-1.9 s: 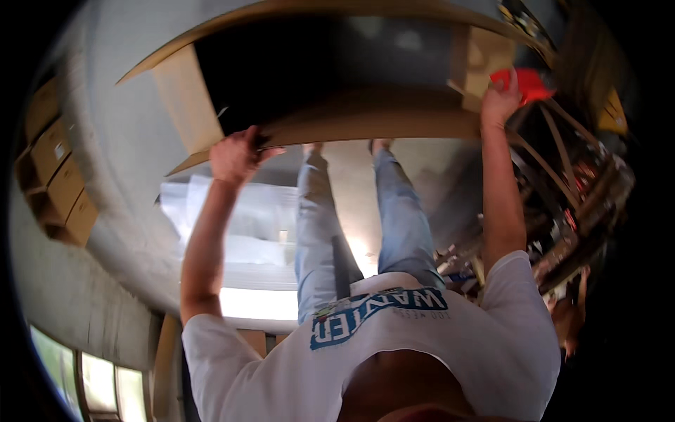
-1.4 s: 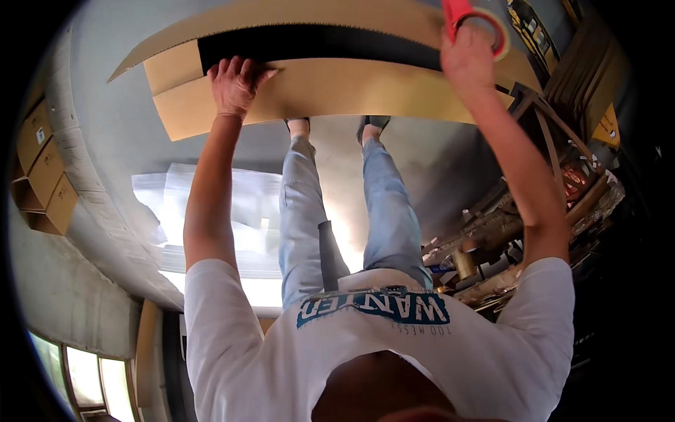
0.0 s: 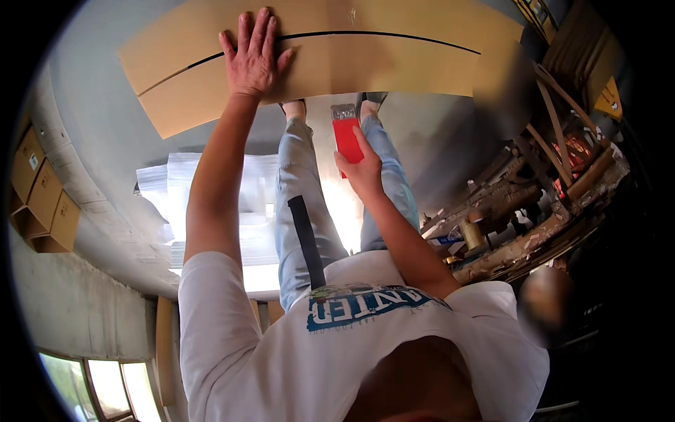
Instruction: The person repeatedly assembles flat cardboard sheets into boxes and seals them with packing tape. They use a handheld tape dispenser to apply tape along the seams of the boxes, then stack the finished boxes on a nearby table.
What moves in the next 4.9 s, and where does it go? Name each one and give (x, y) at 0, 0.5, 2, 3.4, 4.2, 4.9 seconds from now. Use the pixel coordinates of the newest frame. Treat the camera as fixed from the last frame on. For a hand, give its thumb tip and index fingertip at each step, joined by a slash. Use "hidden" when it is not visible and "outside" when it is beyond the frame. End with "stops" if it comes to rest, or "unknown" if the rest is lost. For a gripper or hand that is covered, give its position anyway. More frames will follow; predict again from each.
red tape dispenser: (347, 135) (340, 116) (211, 84) (394, 38) (512, 67) (549, 75)
long cardboard box: (316, 53) (328, 44) (205, 65) (326, 48) (425, 41) (381, 36)
left hand: (292, 50)/(274, 20) outside (122, 108)/(124, 105) (251, 38)/(201, 27) (498, 74)/(498, 61) (473, 57)/(478, 29)
right hand: (337, 152)/(356, 126) (328, 128)/(351, 104) (244, 100)/(196, 78) (412, 54)/(389, 31) (503, 79)/(499, 66) (553, 74)/(550, 58)

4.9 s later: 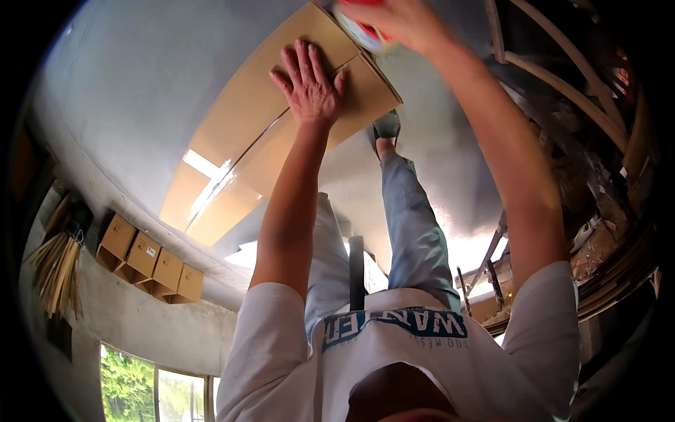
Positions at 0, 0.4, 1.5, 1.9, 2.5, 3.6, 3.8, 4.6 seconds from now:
red tape dispenser: (364, 19) (407, 88) (407, 102) (242, 211) (137, 221) (152, 193) (150, 188) (103, 362)
long cardboard box: (272, 127) (273, 128) (277, 129) (251, 137) (251, 137) (234, 128) (242, 127) (132, 325)
left hand: (344, 73)/(311, 47) (345, 72)/(312, 46) (287, 12)/(284, 5) (206, 177)/(241, 167) (216, 255)/(218, 250) (177, 207)/(185, 193) (210, 211)/(216, 205) (162, 370)/(161, 360)
right hand: (351, 18)/outside (413, 112)/(407, 78) (401, 111)/(412, 78) (265, 209)/(217, 204) (137, 219)/(136, 222) (167, 198)/(161, 190) (170, 194)/(165, 185) (116, 364)/(106, 350)

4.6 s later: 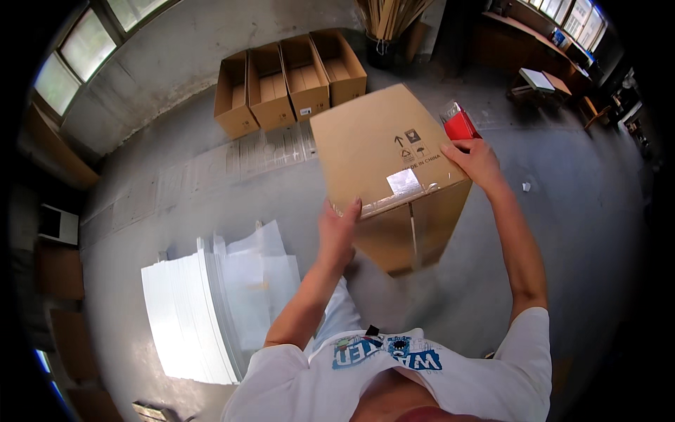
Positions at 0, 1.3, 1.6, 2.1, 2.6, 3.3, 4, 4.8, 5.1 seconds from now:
red tape dispenser: (459, 126) outside outside outside outside outside outside outside (467, 414)
long cardboard box: (392, 174) hidden hidden hidden hidden hidden hidden hidden (426, 256)
long cardboard box: hidden outside outside outside outside outside outside outside (466, 408)
left hand: (358, 197)/(350, 190) (399, 419)/(401, 415) outside outside outside outside outside outside/(479, 420) (455, 409)/(459, 395)
right hand: (445, 147)/(450, 146) outside/(350, 421) (302, 421)/(306, 421) outside outside outside outside outside outside/(446, 418)

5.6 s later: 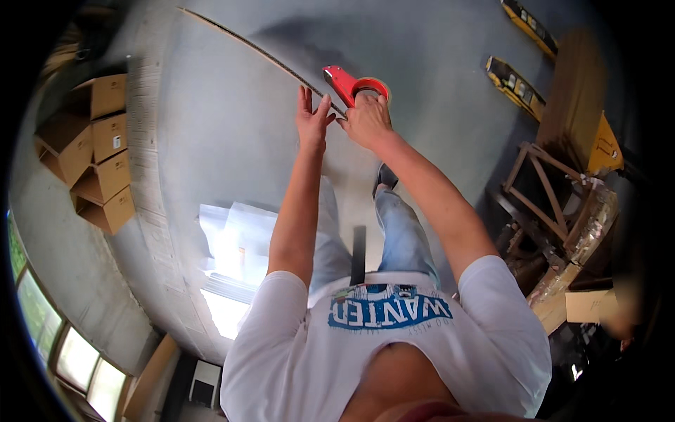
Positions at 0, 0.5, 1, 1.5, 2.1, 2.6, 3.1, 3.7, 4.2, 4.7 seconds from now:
red tape dispenser: (353, 88) (427, 160) (436, 158) (527, 115) (500, 108) (495, 120) (476, 43) (442, 85) (380, 67) (383, 169)
long cardboard box: (274, 60) (378, 138) (306, 109) (351, 115) (360, 136) (366, 144) (352, 109) (362, 117) (362, 114) (362, 121)
left hand: (331, 94)/(306, 83) (345, 90)/(333, 79) (274, 91)/(259, 89) (205, 137)/(204, 138) (257, 117)/(246, 98) (295, 173)/(290, 138) (306, 115)/(294, 100) (322, 115)/(306, 100) (332, 105)/(325, 86) (332, 101)/(325, 83)
right hand: (340, 123)/(352, 118) (423, 183)/(426, 175) (425, 178)/(428, 173) (503, 110)/(511, 118) (479, 100)/(490, 107) (471, 115)/(482, 111) (449, 57)/(447, 38) (431, 102)/(435, 97) (371, 75)/(387, 58) (375, 178)/(389, 167)

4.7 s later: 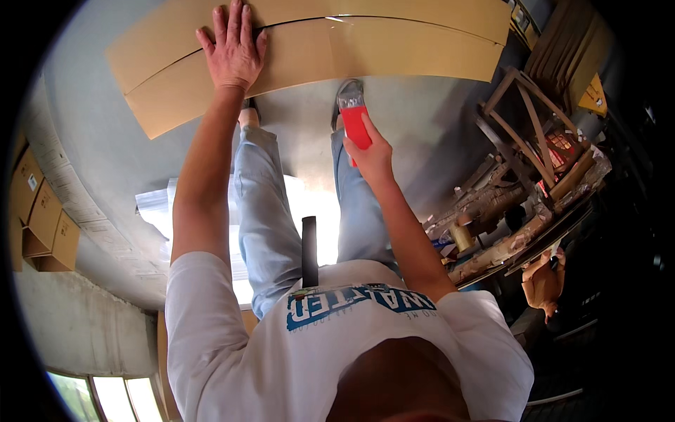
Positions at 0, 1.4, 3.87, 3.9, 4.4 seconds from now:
red tape dispenser: (355, 122) (211, 110) (515, 75) (522, 81) (526, 95)
long cardboard box: (311, 42) (315, 8) stops
left hand: (264, 30)/(249, 5) (157, 112)/(174, 100) (489, 41)/(475, 35) (496, 43)/(481, 39) (522, 58)/(513, 58)
right hand: (346, 139)/(364, 117) (254, 120)/(195, 97) (511, 87)/(522, 77) (516, 90)/(528, 81) (514, 113)/(537, 96)

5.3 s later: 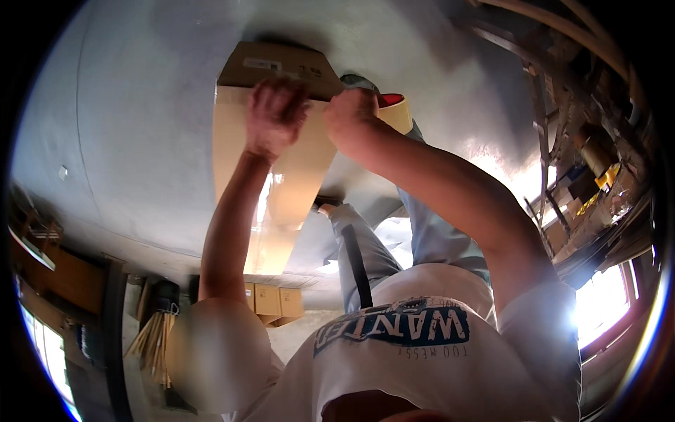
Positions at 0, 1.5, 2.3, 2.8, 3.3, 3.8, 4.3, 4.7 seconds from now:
red tape dispenser: (388, 110) (277, 262) (222, 286) (211, 254) (213, 310) (220, 362) (263, 412) (271, 403)
long cardboard box: (276, 148) (265, 179) (265, 179) (250, 184) (266, 162) (238, 299) (280, 382) (297, 396)
left hand: (305, 103)/(303, 93) (242, 234)/(264, 222) (292, 268)/(292, 263) (244, 270)/(252, 259) (281, 247)/(281, 231) (279, 350)/(275, 340) (305, 399)/(306, 395) (313, 394)/(316, 393)
right hand: (341, 121)/(348, 119) (299, 264)/(256, 262) (225, 287)/(218, 284) (221, 256)/(213, 248) (238, 240)/(230, 231) (231, 363)/(222, 354) (269, 408)/(264, 406) (280, 398)/(276, 400)

